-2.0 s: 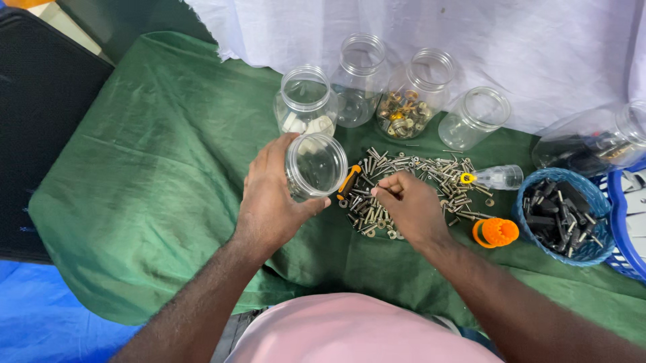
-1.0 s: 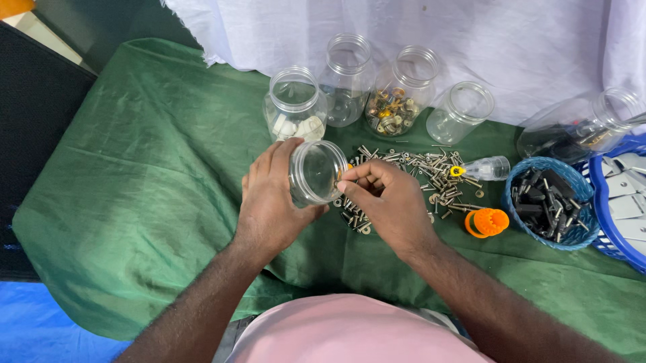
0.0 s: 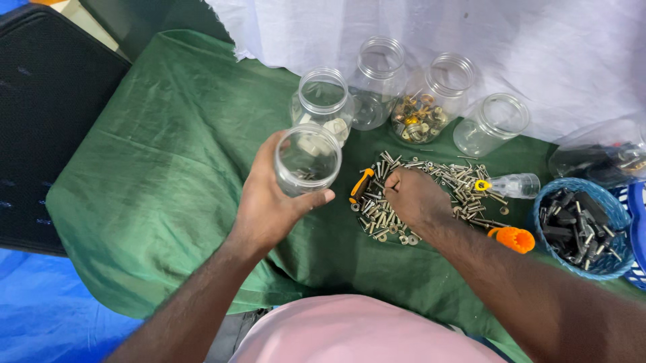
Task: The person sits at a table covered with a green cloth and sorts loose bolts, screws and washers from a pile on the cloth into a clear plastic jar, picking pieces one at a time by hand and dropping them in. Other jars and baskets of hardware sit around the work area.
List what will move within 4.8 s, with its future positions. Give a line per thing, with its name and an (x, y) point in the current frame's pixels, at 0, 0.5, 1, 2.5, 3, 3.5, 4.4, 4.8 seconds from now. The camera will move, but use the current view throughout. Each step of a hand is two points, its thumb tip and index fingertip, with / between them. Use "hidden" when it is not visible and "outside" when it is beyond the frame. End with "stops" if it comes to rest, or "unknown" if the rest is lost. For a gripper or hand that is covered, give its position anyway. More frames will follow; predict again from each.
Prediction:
clear plastic jar: (306, 162) (305, 177) (334, 180) (343, 175) (344, 177) (350, 178) stops
steel bolt: hidden (399, 183) (378, 161) hidden hidden hidden hidden hidden
steel bolt: hidden hidden hidden (428, 197) (437, 198) (386, 170) hidden hidden
left hand: (329, 199)/(286, 134) (333, 212)/(276, 154) (345, 218)/(307, 146) (356, 213)/(326, 139) (355, 214)/(326, 141) (356, 215)/(330, 142) (359, 217)/(333, 142) (362, 215)/(336, 140)
right hand: (387, 193)/(391, 189) (405, 191)/(406, 184) (392, 165)/(388, 157) (432, 202)/(437, 197) (440, 195)/(441, 197) (393, 177)/(389, 172) (427, 199)/(439, 183) (460, 217)/(471, 207)

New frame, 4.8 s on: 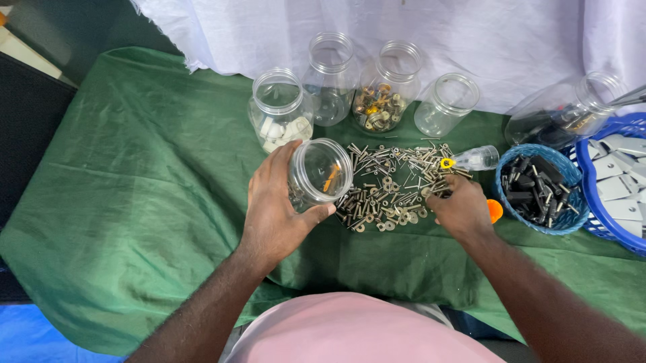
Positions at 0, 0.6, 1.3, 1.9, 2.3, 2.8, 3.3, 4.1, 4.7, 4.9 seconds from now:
steel bolt: hidden (419, 203) (361, 169) (360, 174) hidden hidden hidden hidden hidden hidden
steel bolt: hidden hidden hidden hidden hidden hidden hidden (397, 156) (361, 167) (347, 175)
right hand: (429, 199)/(439, 188) (422, 208)/(429, 204) (370, 172)/(370, 165) (366, 175)/(366, 172) (417, 201)/(422, 185) (426, 195)/(428, 185) (424, 195)/(426, 195) (409, 156)/(402, 150) (374, 164)/(368, 165) (352, 176)/(345, 178)

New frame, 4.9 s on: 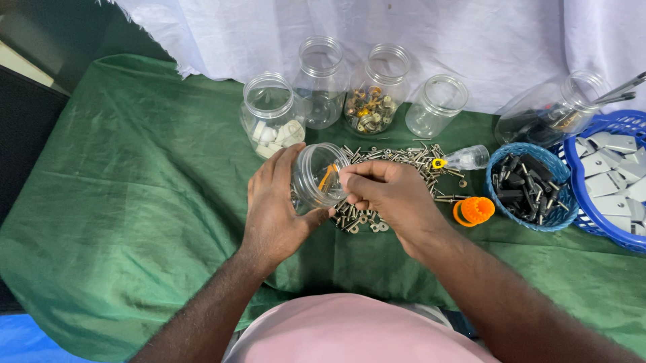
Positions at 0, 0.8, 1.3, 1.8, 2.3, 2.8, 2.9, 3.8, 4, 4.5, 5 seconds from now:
clear plastic jar: (319, 178) (315, 176) (313, 176) (312, 175) (314, 178) (314, 176) (313, 175) (306, 175) stops
steel bolt: hidden hidden (399, 177) (343, 173) (347, 177) hidden hidden hidden hidden hidden hidden
steel bolt: hidden hidden hidden hidden hidden (381, 188) (375, 176) (362, 158) (342, 159) (344, 165) hidden
left hand: (329, 214)/(298, 144) (326, 212)/(292, 143) (326, 212)/(289, 142) (325, 213)/(290, 142) (325, 214)/(293, 144) (327, 213)/(290, 142) (326, 213)/(288, 143) (322, 211)/(280, 143) stops
right hand: (346, 177)/(339, 179) (416, 192)/(424, 190) (398, 180)/(402, 173) (348, 175)/(343, 169) (353, 182)/(353, 175) (383, 199)/(383, 185) (378, 195)/(377, 181) (371, 161)/(365, 155) (352, 159)/(346, 157) (353, 168)/(353, 165) (353, 203)/(353, 191)

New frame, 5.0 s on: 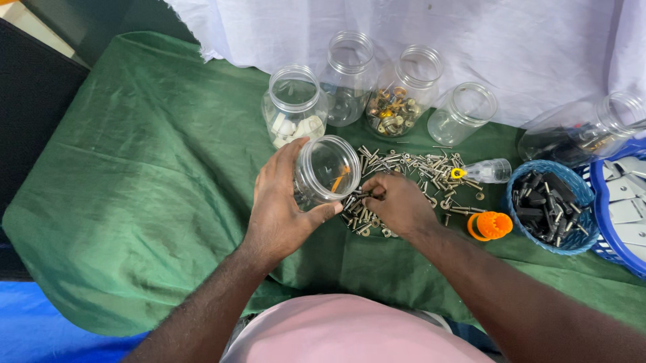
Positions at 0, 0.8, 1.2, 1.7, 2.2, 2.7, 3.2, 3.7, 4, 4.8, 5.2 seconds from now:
steel bolt: hidden (372, 193) (378, 185) (350, 170) hidden hidden hidden hidden hidden hidden hidden
steel bolt: hidden hidden hidden hidden hidden hidden hidden (371, 159) (350, 173) hidden hidden
right hand: (366, 204)/(367, 192) (374, 201)/(381, 195) (377, 190)/(385, 185) (355, 169)/(355, 164) (391, 192)/(387, 181) (378, 206)/(379, 194) (386, 204)/(393, 200) (382, 164)/(382, 160) (357, 175)/(362, 170) (369, 163)/(367, 170) (363, 186)/(361, 150)

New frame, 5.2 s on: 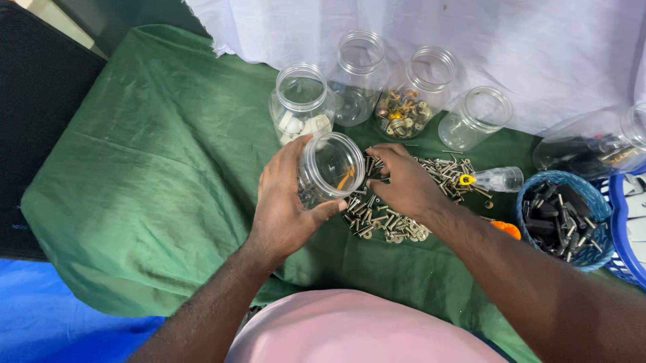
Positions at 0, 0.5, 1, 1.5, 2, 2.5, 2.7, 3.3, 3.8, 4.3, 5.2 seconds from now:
clear plastic jar: (330, 169) (330, 169) (332, 170) (331, 171) (330, 172) (332, 176) (334, 178) (344, 180) (312, 163) (311, 170) (326, 171)
steel bolt: hidden hidden hidden (415, 170) (385, 165) (358, 184) hidden hidden hidden hidden hidden
left hand: (344, 208)/(304, 135) (343, 207)/(305, 135) (343, 209)/(307, 135) (341, 210)/(306, 136) (341, 210)/(307, 136) (340, 217)/(311, 140) (340, 219)/(313, 140) (343, 222)/(327, 142) (330, 197)/(287, 130) (328, 206)/(285, 136) (337, 209)/(301, 137)
right hand: (370, 186)/(369, 150) (388, 195)/(389, 182) (387, 206)/(384, 192) (416, 179)/(413, 161) (398, 160)/(389, 155) (364, 181)/(372, 167) (369, 184)/(365, 179) (380, 172)/(368, 162) (381, 217)/(380, 196) (391, 199)/(393, 191) (367, 152)/(357, 146)

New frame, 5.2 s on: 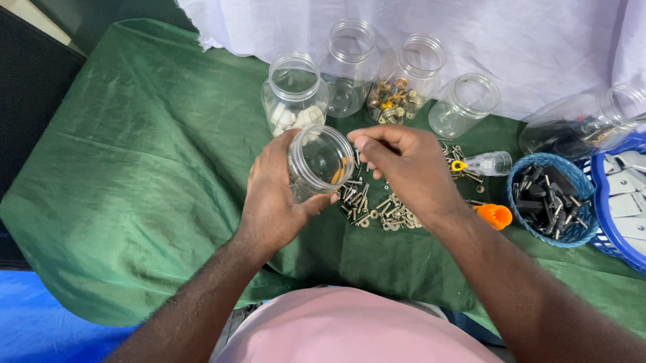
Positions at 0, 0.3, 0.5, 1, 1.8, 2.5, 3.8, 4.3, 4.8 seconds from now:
clear plastic jar: (319, 163) (320, 164) (317, 165) (308, 162) (308, 162) (312, 163) (303, 161) (306, 161) (310, 162)
steel bolt: (351, 142) (334, 146) hidden hidden hidden hidden hidden hidden hidden
long steel bolt: hidden hidden hidden hidden (383, 156) (356, 136) hidden hidden hidden
thick steel bolt: hidden hidden hidden hidden hidden hidden hidden (381, 161) (402, 114)
left hand: (331, 201)/(292, 129) (332, 202)/(293, 129) (330, 201)/(289, 129) (323, 199)/(280, 130) (324, 197)/(279, 128) (325, 199)/(282, 129) (325, 195)/(275, 129) (326, 194)/(278, 128) (328, 195)/(284, 128)
right hand: (360, 143)/(349, 138) (340, 146)/(333, 138) (361, 140)/(357, 138) (363, 211)/(359, 199) (390, 161)/(389, 153) (372, 142)/(365, 128) (359, 193)/(365, 185) (383, 172)/(376, 163) (402, 123)/(392, 118)

